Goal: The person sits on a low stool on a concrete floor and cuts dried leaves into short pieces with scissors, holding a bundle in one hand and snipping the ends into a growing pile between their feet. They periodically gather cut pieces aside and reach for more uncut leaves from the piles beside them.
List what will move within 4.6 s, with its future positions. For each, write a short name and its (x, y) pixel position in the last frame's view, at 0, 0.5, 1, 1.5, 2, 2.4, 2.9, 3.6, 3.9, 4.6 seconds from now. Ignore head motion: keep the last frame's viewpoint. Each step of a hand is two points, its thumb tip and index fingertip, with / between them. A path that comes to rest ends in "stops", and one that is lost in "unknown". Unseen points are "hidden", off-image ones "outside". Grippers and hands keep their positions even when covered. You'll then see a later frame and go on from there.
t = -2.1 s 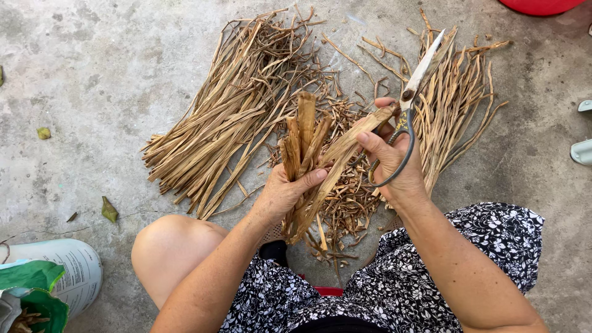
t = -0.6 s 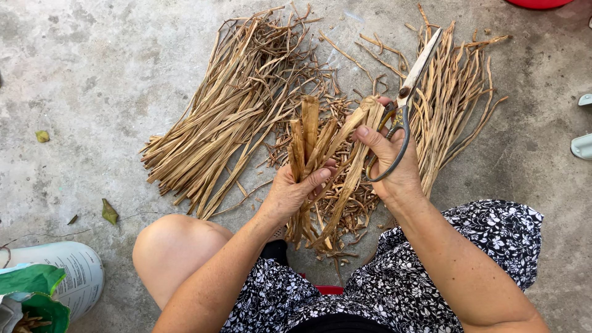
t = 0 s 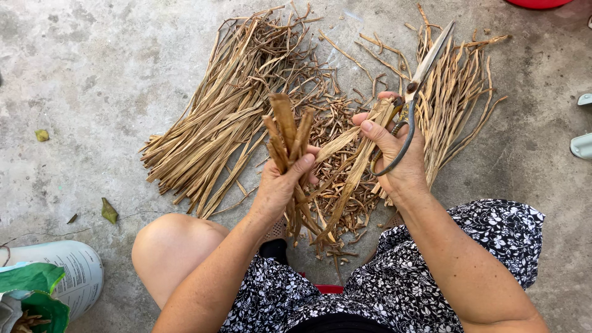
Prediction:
metal scissors: (412, 93) (412, 86) (383, 101) (375, 119) (347, 150) (349, 150) (349, 151) (354, 145) stops
bundle of dried leaves: (293, 166) (152, 141) (319, 166) (273, 146) (262, 146) (262, 144) (258, 142) (267, 148) (266, 150) (264, 151)
left hand: (309, 158)/(315, 152) (160, 114)/(155, 105) (346, 167)/(338, 143) (292, 145)/(293, 133) (284, 140)/(285, 137) (286, 139)/(289, 135) (280, 135)/(284, 129) (278, 134)/(297, 136) (280, 136)/(294, 137) (283, 143)/(290, 148)
right hand: (366, 125)/(384, 97) (365, 123)/(385, 92) (340, 141)/(357, 108) (350, 143)/(357, 111) (334, 180)/(339, 137) (335, 176)/(338, 149) (336, 176)/(339, 154) (340, 178)/(347, 134) (341, 179)/(347, 138) (341, 179)/(347, 143)

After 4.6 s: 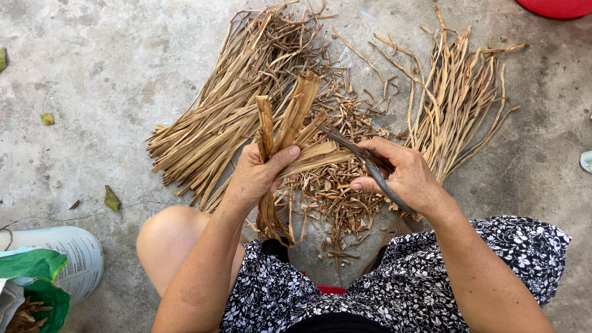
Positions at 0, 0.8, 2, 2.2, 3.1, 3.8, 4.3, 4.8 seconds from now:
metal scissors: (365, 157) (374, 160) (404, 121) (504, 91) (587, 123) (428, 114) (422, 114) (402, 131)
bundle of dried leaves: (275, 157) (274, 156) (313, 159) (293, 153) (90, 154) (191, 139) (268, 132) (290, 141)
single dried leaf strip: hidden hidden hidden (407, 116) (435, 91) hidden hidden hidden
left hand: (296, 150)/(301, 154) (297, 148)/(306, 150) (335, 170)/(331, 158) (313, 162)/(314, 147) (117, 127)/(105, 125) (205, 121)/(213, 117) (286, 125)/(295, 120) (309, 140)/(320, 144)
right hand: (352, 188)/(359, 152) (357, 180)/(362, 156) (387, 133)/(403, 110) (466, 89)/(489, 75) (580, 91)/outside (404, 133)/(410, 109) (396, 146)/(403, 105) (385, 172)/(391, 119)

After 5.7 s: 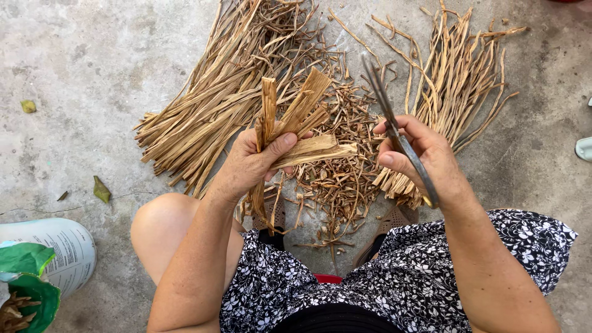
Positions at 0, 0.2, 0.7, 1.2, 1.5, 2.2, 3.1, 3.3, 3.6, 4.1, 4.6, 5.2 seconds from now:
metal scissors: (393, 131) (384, 143) (369, 157) (403, 129) (388, 150) (385, 147) (382, 149) (431, 120) (390, 151) (422, 142) (410, 129) (483, 112)
bundle of dried leaves: (273, 141) (267, 137) (270, 141) (269, 138) (284, 132) (301, 138) (323, 148) (322, 147) (326, 147) (332, 143) (372, 158) (345, 166)
left hand: (292, 138)/(306, 135) (290, 134)/(300, 126) (295, 138)/(301, 138) (293, 131)/(300, 130) (303, 131)/(305, 134) (315, 144)/(312, 141) (340, 171)/(333, 146) (341, 165)/(330, 146) (347, 171)/(343, 147) (342, 157)/(334, 136) (388, 180)/(375, 148) (367, 154)/(369, 153)
right hand: (379, 159)/(380, 131) (380, 175)/(370, 146) (379, 187)/(358, 169) (391, 160)/(384, 143) (375, 183)/(380, 140) (370, 176)/(378, 147) (373, 177)/(380, 131) (398, 145)/(405, 110) (370, 173)/(373, 125) (385, 165)/(398, 123) (393, 148)/(411, 110) (421, 145)/(448, 103)

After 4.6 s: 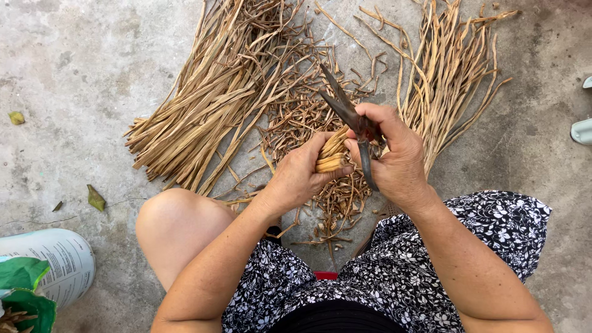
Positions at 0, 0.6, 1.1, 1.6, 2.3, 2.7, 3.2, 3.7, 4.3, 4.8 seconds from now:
metal scissors: (359, 127) (412, 111) (393, 103) (372, 121) (369, 136) (334, 135) (335, 142) (382, 119) (361, 127) (352, 159)
bundle of dried leaves: (331, 153) (308, 161) (309, 149) (304, 146) (300, 145) (296, 141) (296, 140) (305, 158) (305, 147) (328, 108)
left hand: (347, 171)/(337, 143) (327, 150)/(332, 148) (328, 146)/(327, 136) (319, 138)/(317, 126) (315, 132)/(312, 122) (310, 130)/(309, 125) (311, 131)/(309, 124) (325, 146)/(326, 141) (332, 136)/(321, 108) (348, 136)/(327, 93)
right hand: (347, 143)/(357, 111) (367, 140)/(383, 105) (355, 134)/(380, 91) (342, 145)/(352, 113) (336, 150)/(355, 108) (312, 169)/(334, 123) (315, 168)/(327, 134) (358, 151)/(364, 109) (332, 162)/(343, 111) (333, 124)/(334, 98)

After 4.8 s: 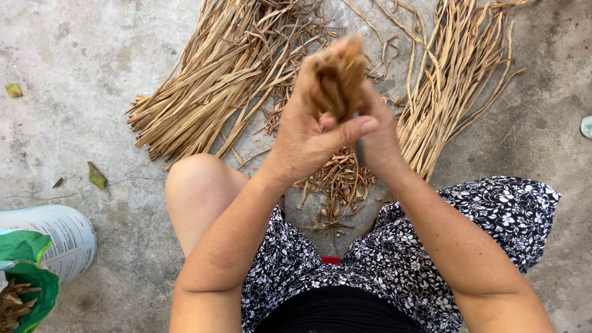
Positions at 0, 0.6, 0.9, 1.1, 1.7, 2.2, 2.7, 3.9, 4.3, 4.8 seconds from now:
metal scissors: (359, 143) (378, 120) (339, 169) (329, 184) (396, 117) (374, 110) (367, 118) (401, 92) (383, 93) (391, 69)
bundle of dried leaves: (338, 88) (351, 144) (288, 115) (277, 107) (260, 110) (248, 94) (259, 112) (267, 112) (249, 109) (253, 112)
left hand: (359, 117)/(338, 71) (313, 89)/(334, 84) (269, 51)/(280, 41) (254, 42)/(270, 37) (257, 64)/(276, 67) (259, 92)/(277, 90) (272, 118)/(269, 129) (278, 117)/(273, 131) (261, 115)/(259, 130) (266, 116)/(273, 123)
right hand: (342, 107)/(344, 79) (339, 156)/(354, 119) (331, 183)/(322, 168) (326, 198)/(317, 184) (376, 135)/(380, 103) (368, 143)/(366, 103) (362, 145)/(359, 107) (376, 118)/(388, 84) (376, 114)/(368, 95) (383, 93)/(373, 85)

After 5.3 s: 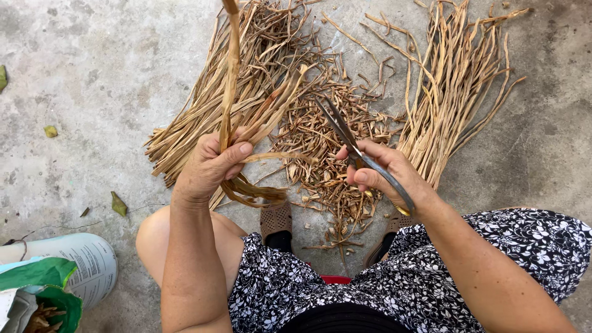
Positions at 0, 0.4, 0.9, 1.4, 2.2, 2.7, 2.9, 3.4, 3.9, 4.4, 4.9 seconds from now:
metal scissors: (354, 153) (349, 161) (332, 158) (373, 123) (346, 132) (355, 129) (366, 119) (321, 155) (341, 128) (351, 119) (319, 126)
bundle of dried leaves: (229, 148) (217, 153) (249, 158) (216, 142) (226, 153) (218, 147) (199, 135) (190, 131) (177, 135) (165, 128) (281, 97)
left hand: (247, 146)/(256, 132) (236, 151)/(247, 130) (270, 165)/(286, 151) (231, 126)/(245, 112) (247, 152)/(264, 143) (236, 143)/(254, 134) (211, 122)/(232, 112) (194, 115)/(220, 106) (177, 121)/(198, 114) (166, 108)/(190, 94) (268, 70)/(274, 58)
right hand: (355, 176)/(342, 156) (354, 182)/(338, 172) (335, 174)/(323, 167) (373, 140)/(360, 139) (347, 143)/(333, 137) (350, 140)/(340, 139) (365, 131)/(348, 136) (332, 153)/(310, 164) (338, 135)/(328, 135) (335, 134)/(335, 128) (299, 163)/(309, 121)

